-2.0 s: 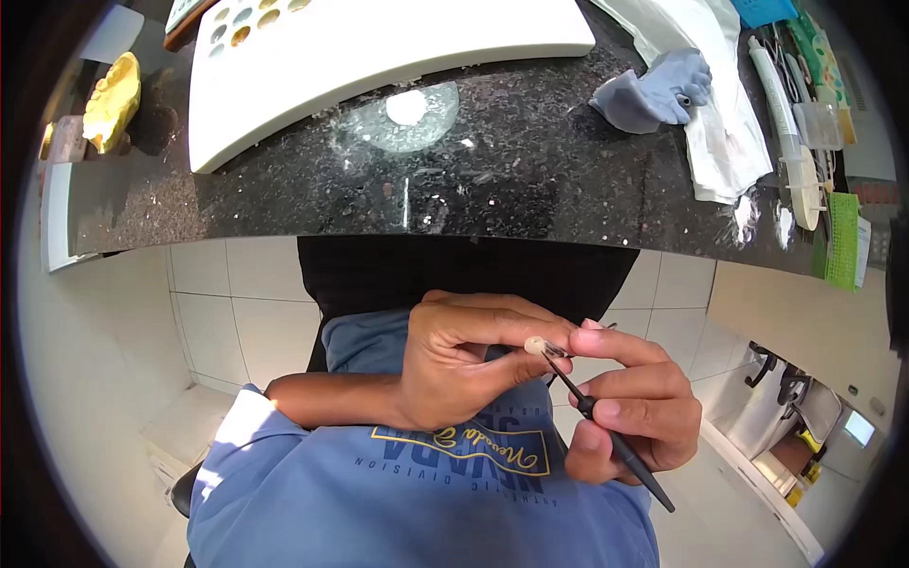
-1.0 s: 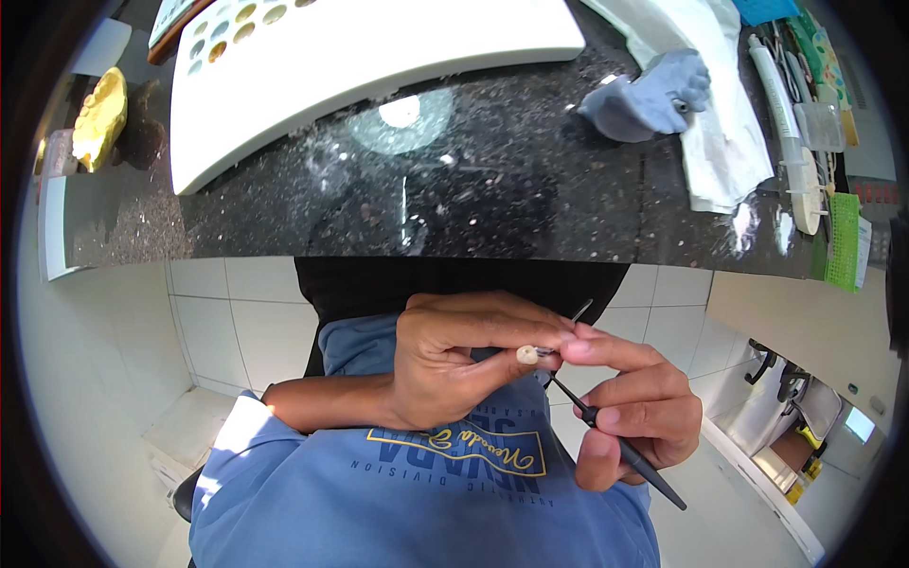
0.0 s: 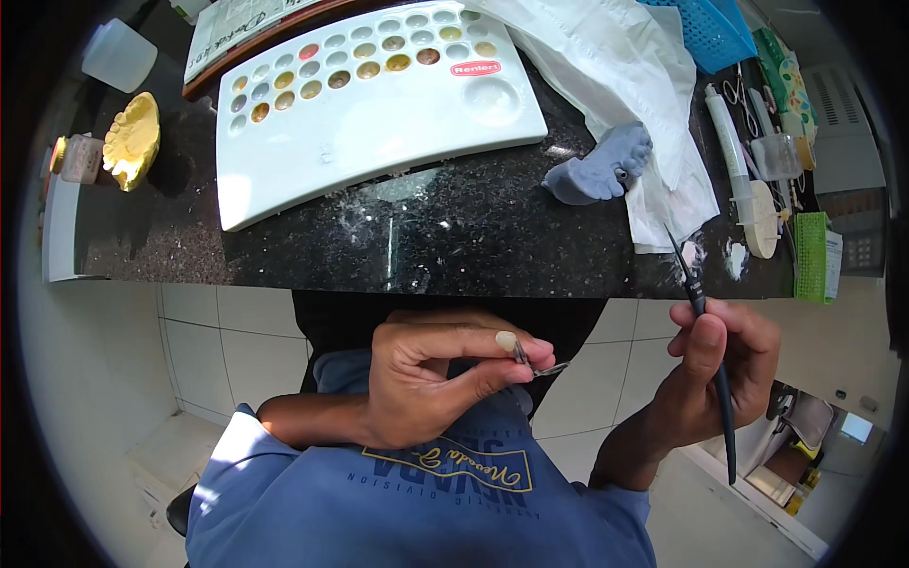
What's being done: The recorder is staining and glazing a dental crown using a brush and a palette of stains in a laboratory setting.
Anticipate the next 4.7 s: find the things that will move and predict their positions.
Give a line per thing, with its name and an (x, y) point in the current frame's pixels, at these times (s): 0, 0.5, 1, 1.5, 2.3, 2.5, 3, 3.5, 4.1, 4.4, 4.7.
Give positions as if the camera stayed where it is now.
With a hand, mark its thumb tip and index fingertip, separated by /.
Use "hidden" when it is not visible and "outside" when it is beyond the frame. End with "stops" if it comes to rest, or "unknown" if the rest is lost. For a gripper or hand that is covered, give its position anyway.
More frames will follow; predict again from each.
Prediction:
black fine-tipped brush: (713, 355) (741, 391) outside (512, 423) (487, 417) (496, 420) (487, 421) (479, 417) (473, 415) stops
ivory dental crown: (506, 341) (507, 345) (428, 349) (383, 330) (392, 332) (394, 333) (386, 333) stops
steel locking forceps with rubber band: (531, 366) (523, 383) (457, 393) (405, 333) (411, 329) (412, 328) (408, 332) stops
left hand: (522, 372)/(533, 354) (517, 383)/(531, 368) (454, 394)/(465, 371) (411, 347)/(414, 324) unknown
right hand: (701, 316)/(717, 309) (748, 394)/(754, 318) outside (437, 385)/(449, 368) (439, 393)/(435, 371) (445, 401)/(442, 381) (443, 392)/(443, 374) (420, 399)/(430, 375) unknown

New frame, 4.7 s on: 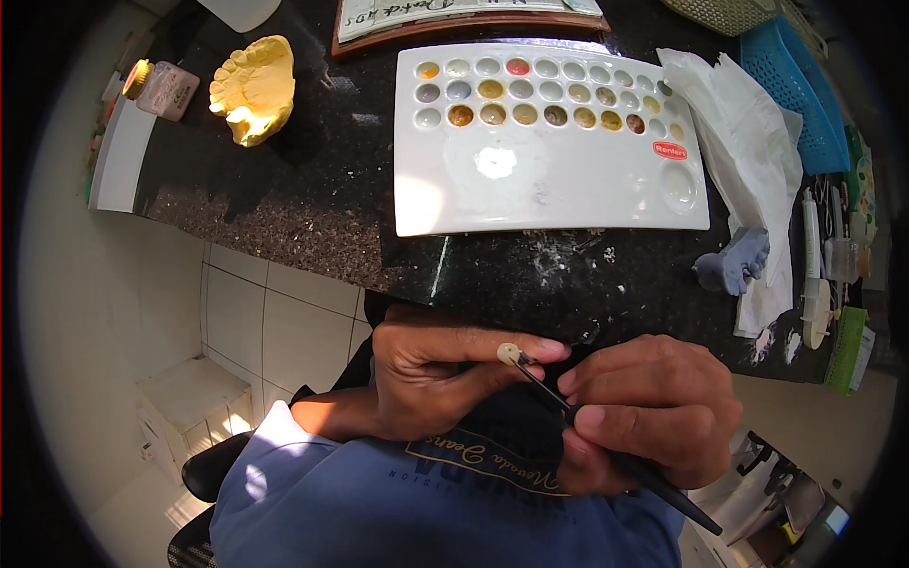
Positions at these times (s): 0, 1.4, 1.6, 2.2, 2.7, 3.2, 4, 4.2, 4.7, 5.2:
black fine-tipped brush: (612, 450) outside outside outside outside (621, 350) (617, 338) (623, 340) (619, 346) (623, 349)
ivory dental crown: (507, 354) (457, 347) (447, 344) (436, 362) (442, 347) (461, 340) (473, 348) stops
steel locking forceps with rubber band: (527, 359) (434, 357) (424, 352) (414, 362) (417, 350) (433, 345) (446, 354) stops
left hand: (526, 371)/(547, 349) (439, 381)/(413, 332) (429, 368)/(407, 334) (421, 364)/(402, 328) (422, 357)/(405, 315) (432, 357)/(413, 306) (433, 357)/(423, 320) stops
right hand: (553, 428)/(596, 411) (546, 1)/(574, 11) (503, 16)/(548, 35) (489, 29)/(534, 40) outside (531, 363)/(568, 303) (536, 358)/(588, 302) (533, 360)/(565, 309) (530, 361)/(562, 310) (531, 365)/(564, 317)

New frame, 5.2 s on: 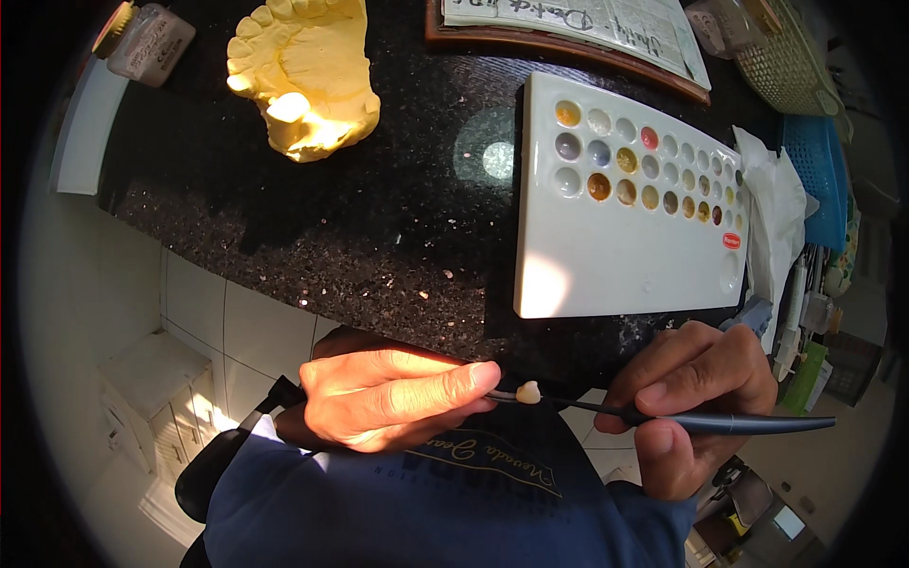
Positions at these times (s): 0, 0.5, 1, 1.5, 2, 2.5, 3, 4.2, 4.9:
black fine-tipped brush: (690, 422) (690, 421) (775, 419) (828, 125) (787, 93) (799, 114) (708, 457) (685, 466) (685, 465)
ivory dental crown: (528, 392) (527, 391) (500, 374) (514, 400) (525, 418) (523, 421) (554, 382) (555, 392) (556, 393)
steel locking forceps with rubber band: (500, 396) (498, 395) (471, 380) (487, 399) (500, 415) (501, 419) (524, 387) (531, 394) (532, 395)
left hand: (476, 393)/(489, 371) (475, 389)/(484, 369) (456, 400)/(469, 365) (479, 403)/(484, 376) (440, 433)/(493, 397) (459, 441)/(502, 408) (497, 395)/(519, 361) (532, 398)/(528, 380) (536, 401)/(528, 381)
right hand: (611, 425)/(648, 391) (629, 444)/(657, 384) (769, 459)/(775, 376) (736, 68)/(732, 88) (679, 79)/(697, 119) (712, 93)/(718, 132) (645, 481)/(692, 425) (622, 441)/(662, 438) (619, 447)/(663, 441)

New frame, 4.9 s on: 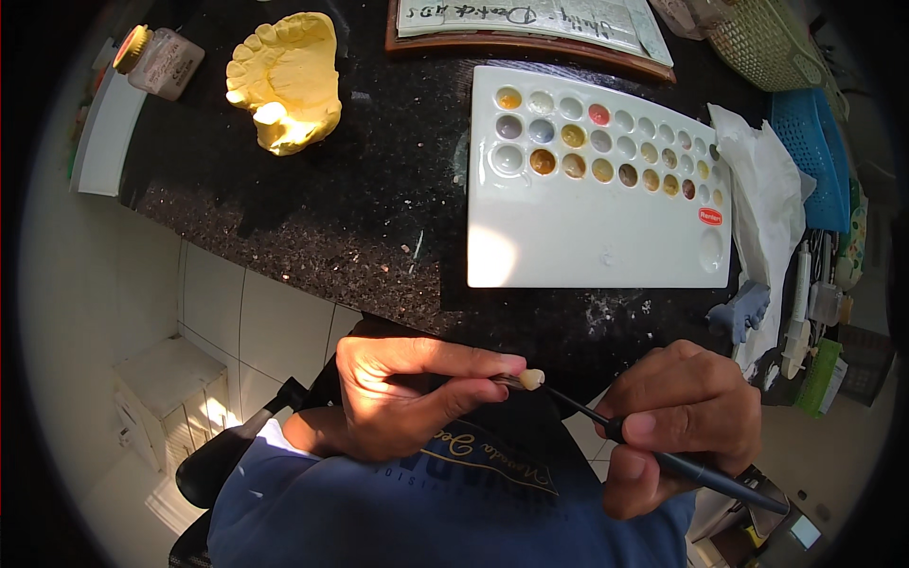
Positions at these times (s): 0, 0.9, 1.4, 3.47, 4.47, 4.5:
black fine-tipped brush: (663, 456) (662, 463) (661, 466) (662, 463) (779, 441) (792, 445)
ivory dental crown: (531, 379) (534, 380) (534, 381) (532, 382) (543, 365) (543, 363)
steel locking forceps with rubber band: (506, 381) (508, 381) (508, 383) (507, 382) (523, 374) (525, 372)
right hand: (592, 435)/(634, 427) (598, 452)/(630, 425) (598, 456)/(631, 426) (603, 453)/(634, 423) (780, 462)/(804, 394) (788, 461)/(815, 397)

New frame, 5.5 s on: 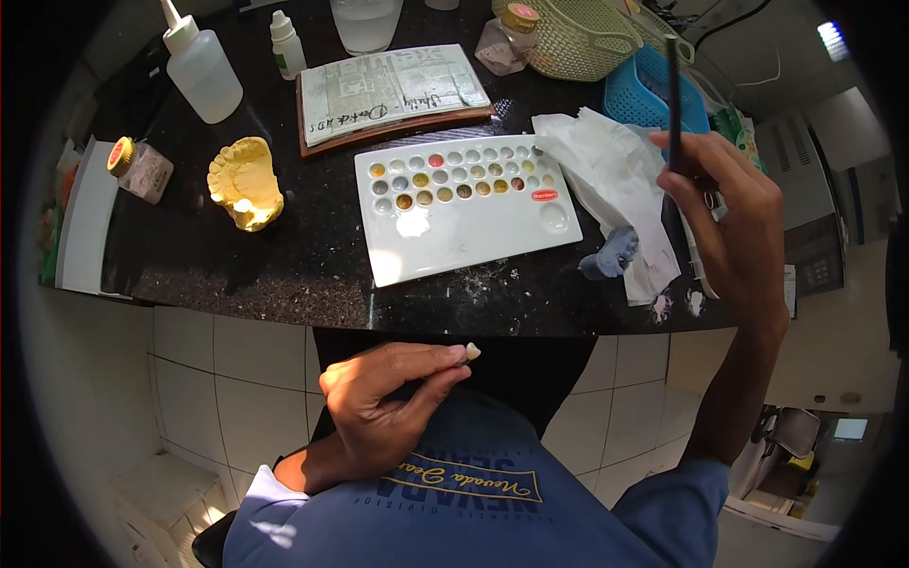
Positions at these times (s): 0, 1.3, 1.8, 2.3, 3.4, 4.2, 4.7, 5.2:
black fine-tipped brush: (673, 128) (608, 148) stops
ivory dental crown: (472, 351) (700, 314) (717, 292) (722, 310) (716, 321) (722, 303) (725, 300) (710, 281)
steel locking forceps with rubber band: (459, 362) (694, 364) (681, 374) (686, 367) (674, 342) (686, 326) (690, 318) (683, 304)
angled metal tweezers: hidden (753, 279) (753, 279) (756, 281) (750, 342) (737, 330) (735, 329) (734, 317)
left hand: (463, 372)/(458, 349) (722, 360)/(718, 355) (720, 348)/(707, 351) (720, 343)/(710, 339) (690, 349)/(701, 331) (683, 345)/(717, 321) (687, 339)/(722, 316) (679, 341)/(717, 303)
right hand: (672, 175)/(667, 153) (739, 369)/(744, 335) (812, 262)/(813, 254) (754, 293)/(758, 282) (747, 354)/(759, 335) (737, 349)/(741, 334) (734, 344)/(738, 333) (733, 333)/(737, 323)

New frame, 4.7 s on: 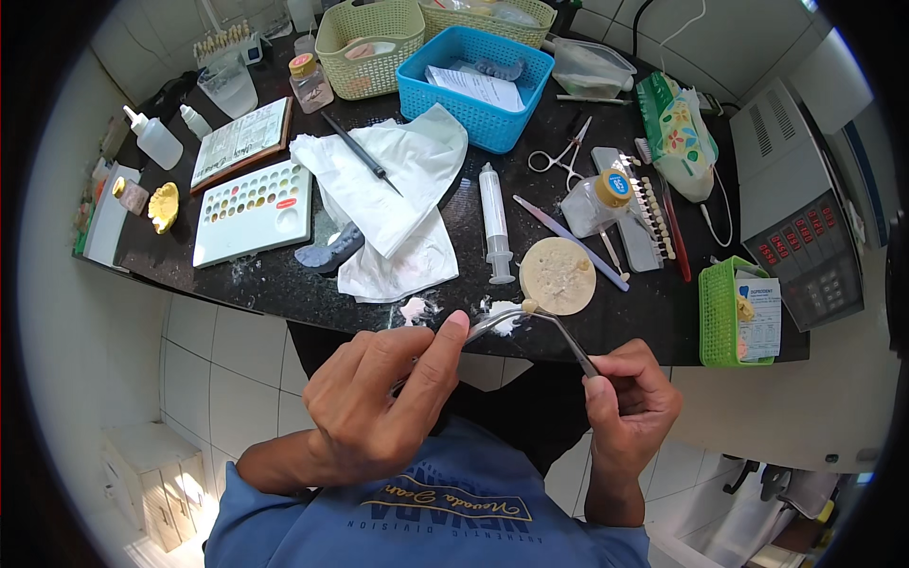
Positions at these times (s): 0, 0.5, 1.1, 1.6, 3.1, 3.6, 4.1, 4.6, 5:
black fine-tipped brush: (362, 153) (362, 153) (362, 153) (362, 153) (444, 347) (457, 348) (463, 341) (229, 256) (241, 242)
ivory dental crown: (528, 305) (530, 284) (565, 278) (588, 273) (552, 291) (548, 286) (563, 280) (579, 274) (589, 272)
steel locking forceps with rubber band: (476, 329) (465, 310) (427, 221) (451, 202) (410, 245) stops
angled metal tweezers: (579, 354) (578, 335) (604, 331) (624, 328) (589, 326) (583, 324) (590, 320) (596, 317) (598, 313)
left hand: (434, 349)/(458, 319) (417, 348)/(445, 299) (404, 245)/(416, 222) (448, 232)/(462, 210) (426, 357)/(444, 319) (460, 354)/(470, 313) (460, 349)/(471, 311) (235, 261)/(229, 239) (226, 259)/(233, 229)
right hand: (588, 378)/(591, 361) (587, 361)/(590, 346) (614, 354)/(607, 342) (627, 353)/(626, 339) (593, 358)/(600, 340) (588, 358)/(598, 336) unknown

